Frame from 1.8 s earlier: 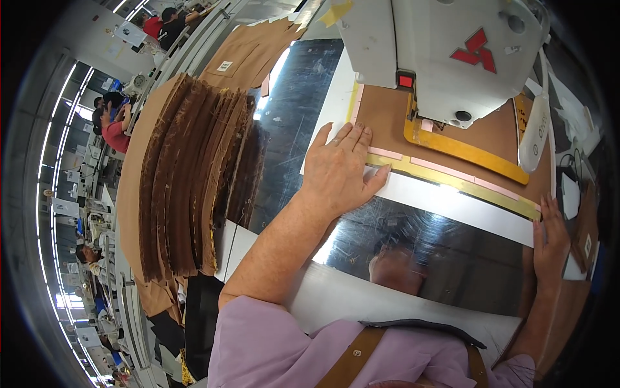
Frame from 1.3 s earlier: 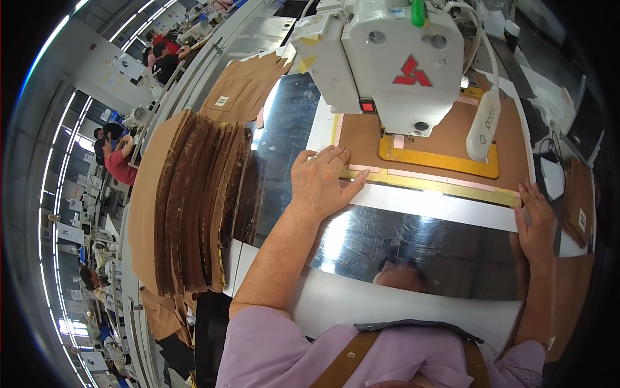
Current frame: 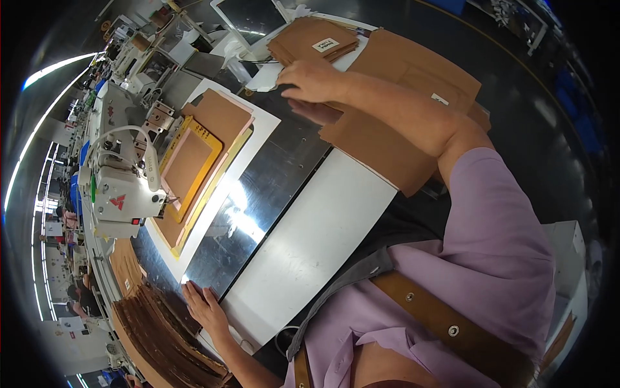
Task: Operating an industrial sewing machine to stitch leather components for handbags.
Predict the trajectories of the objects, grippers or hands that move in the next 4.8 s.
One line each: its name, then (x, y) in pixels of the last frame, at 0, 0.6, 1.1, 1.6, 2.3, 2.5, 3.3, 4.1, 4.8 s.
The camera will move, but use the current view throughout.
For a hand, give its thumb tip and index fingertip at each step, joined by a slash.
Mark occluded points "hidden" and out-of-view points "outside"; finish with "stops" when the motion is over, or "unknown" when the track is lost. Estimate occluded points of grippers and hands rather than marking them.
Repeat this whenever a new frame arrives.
brown pocket piece with BIMBA Y LOLA label: (312, 41) (309, 40) (248, 104) (261, 207) (237, 196) (240, 190) (242, 194) (226, 180) (214, 178)
left hand: (203, 288)/(186, 281) (210, 285)/(194, 278) (211, 248)/(214, 233) (218, 209)/(214, 200) (200, 209)/(196, 208) (204, 206)/(199, 203) (205, 199)/(205, 198) (158, 190)/(153, 187) (170, 184)/(169, 182)
right hand: (287, 96)/(281, 85) (315, 61)/(314, 58) (281, 126)/(273, 122) (246, 184)/(239, 170) (222, 162)/(228, 159) (226, 156)/(231, 153) (208, 196)/(209, 190) (176, 179)/(178, 176) (199, 148)/(198, 146)

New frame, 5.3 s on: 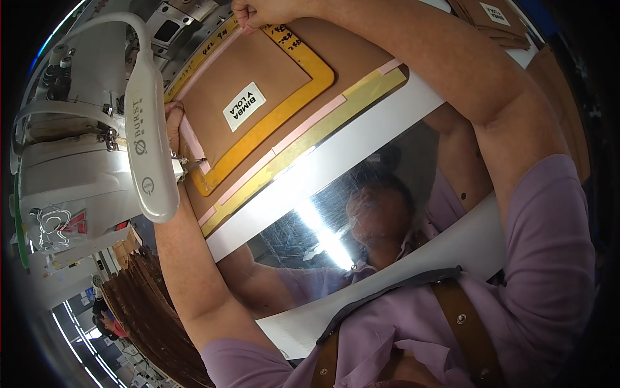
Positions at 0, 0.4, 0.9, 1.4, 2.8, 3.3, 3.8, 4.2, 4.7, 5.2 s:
brown pocket piece with BIMBA Y LOLA label: (242, 95) (238, 91) (237, 89) (219, 120) (230, 121) (231, 118) (231, 119) (233, 115) (228, 112) (256, 115)
sewing template with yellow frame: (266, 126) (266, 126) (266, 126) (266, 126) (239, 150) (245, 143) (249, 142) (248, 138) (246, 132) (268, 150)
left hand: (172, 109)/(170, 110) (170, 107)/(166, 109) (175, 100)/(170, 102) (172, 103)/(173, 101) (256, 162)/(219, 144) (263, 168)/(225, 149) (272, 163)/(232, 144) (269, 160)/(230, 138) (265, 159)/(229, 137) (283, 183)/(242, 155)
right hand: (246, 29)/(247, 24) (243, 17)/(249, 17) (241, 31)/(241, 26) (192, 102)/(186, 95) (204, 105)/(200, 93) (205, 103)/(201, 89) (210, 109)/(202, 91) (209, 111)/(201, 90) (206, 114)/(197, 89) (208, 119)/(196, 92)

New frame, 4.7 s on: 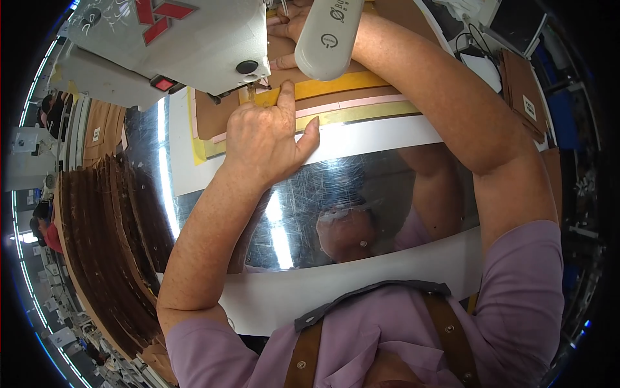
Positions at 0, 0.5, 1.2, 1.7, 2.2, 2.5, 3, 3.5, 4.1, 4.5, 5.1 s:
brown pocket piece with BIMBA Y LOLA label: (289, 71) (311, 87) (317, 116) (327, 136) (330, 122) (331, 115) (335, 112) (336, 113) (332, 111) (323, 114) (313, 117)
sewing template with yellow frame: (325, 85) (338, 107) (358, 154) (366, 182) (368, 181) (369, 181) (370, 180) (372, 180) (367, 180) (360, 181) (347, 185)
left hand: (308, 123)/(283, 89) (313, 151)/(289, 109) (331, 206)/(301, 149) (327, 225)/(308, 173) (322, 142)/(311, 104) (319, 146)/(308, 105) (324, 148)/(314, 96) (323, 147)/(314, 96) (317, 147)/(308, 99) (307, 150)/(296, 103) (279, 153)/(273, 106)
right hand: (274, 59)/(273, 38) (275, 64)/(272, 39) (297, 95)/(291, 68) (298, 120)/(291, 88) (346, 137)/(336, 98) (352, 139)/(356, 89) (357, 137)/(365, 85) (357, 127)/(369, 81) (355, 129)/(363, 79) (351, 131)/(354, 79) (350, 136)/(350, 88)

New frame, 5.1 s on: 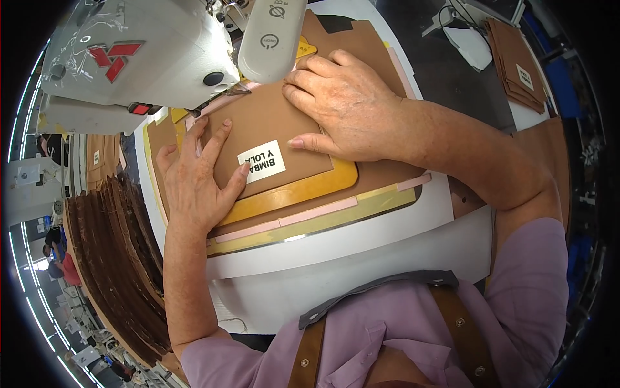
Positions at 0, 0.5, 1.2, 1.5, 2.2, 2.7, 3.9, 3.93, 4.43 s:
brown pocket piece with BIMBA Y LOLA label: (260, 128) (248, 135) (211, 151) (188, 165) (155, 193) (154, 205) (160, 187) (159, 187) (155, 170)
sewing template with yellow frame: (286, 196) (264, 204) (246, 211) (235, 214) (210, 221) (210, 220) (219, 204) (219, 203) (207, 174)
left hand: (236, 167)/(223, 124) (230, 166)/(212, 128) (257, 146)/(244, 107) (247, 152)/(236, 110) (228, 162)/(219, 123) (225, 159)/(216, 120) (223, 164)/(220, 129) (223, 166)/(221, 130) (223, 157)/(224, 125)
right hand: (297, 141)/(294, 90) (284, 147)/(286, 100) (273, 165)/(276, 140) (272, 187)/(275, 162) (262, 198)/(252, 193) (250, 199)/(244, 195) (261, 200)/(252, 184) (261, 198)/(249, 182) (256, 177)/(232, 153)

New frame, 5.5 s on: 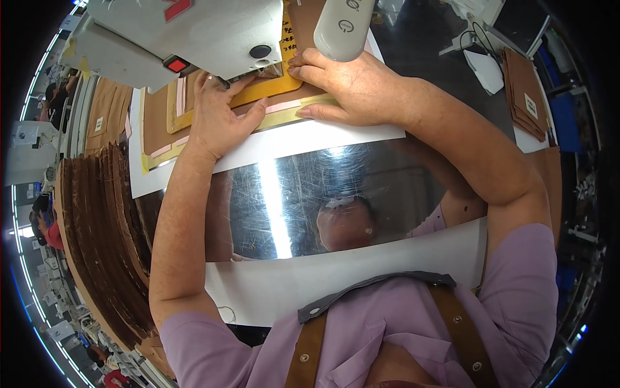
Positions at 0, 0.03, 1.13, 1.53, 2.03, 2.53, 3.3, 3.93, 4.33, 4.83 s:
brown pocket piece with BIMBA Y LOLA label: (242, 78) (246, 78) (330, 56) (330, 56) (330, 56) (330, 56) (307, 44) stops
sewing template with yellow frame: (247, 95) (246, 95) (320, 84) (330, 80) (331, 81) (319, 84) (315, 88) stops
left hand: (257, 101)/(251, 75) (261, 101)/(252, 74) (265, 136)/(253, 96) (273, 134)/(263, 93) (274, 134)/(263, 92) (278, 130)/(264, 96) (269, 126)/(261, 99) (285, 127)/(271, 85) (281, 126)/(269, 86) (279, 125)/(269, 85)
right hand: (306, 113)/(298, 74) (307, 112)/(299, 74) (382, 94)/(388, 66) (396, 88)/(399, 65) (395, 89)/(397, 65) (361, 98)/(360, 64) (293, 119)/(298, 77) (296, 116)/(290, 74) (302, 109)/(292, 67) (303, 114)/(295, 69)

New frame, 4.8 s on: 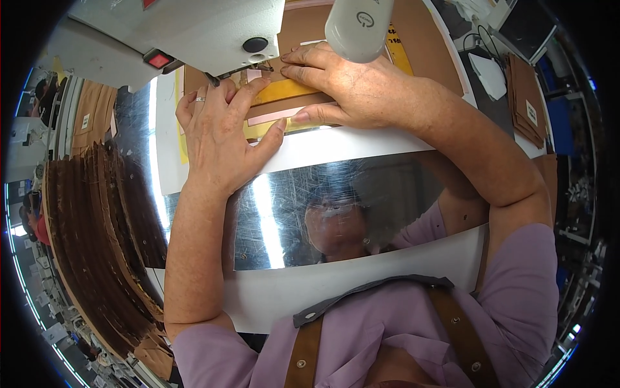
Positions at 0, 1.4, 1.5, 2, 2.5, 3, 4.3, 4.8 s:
brown pocket piece with BIMBA Y LOLA label: (308, 35) (309, 33) (307, 32) (303, 31) (302, 33) (301, 33) (344, 66) (341, 69)
sewing template with yellow frame: (308, 88) (315, 86) (314, 86) (313, 87) (313, 87) (311, 86) (318, 116) (315, 119)
left hand: (271, 126)/(261, 82) (179, 110)/(176, 105) (183, 110)/(179, 103) (223, 115)/(213, 104) (136, 87)/(104, 73) (166, 73)/(120, 50) (157, 63)/(111, 46) (216, 127)/(195, 114)
right hand: (298, 115)/(290, 65) (303, 117)/(293, 71) (302, 118)/(292, 71) (303, 117)/(295, 69) (301, 117)/(294, 68) (300, 115)/(294, 66) (307, 149)/(297, 96) (307, 153)/(298, 99)

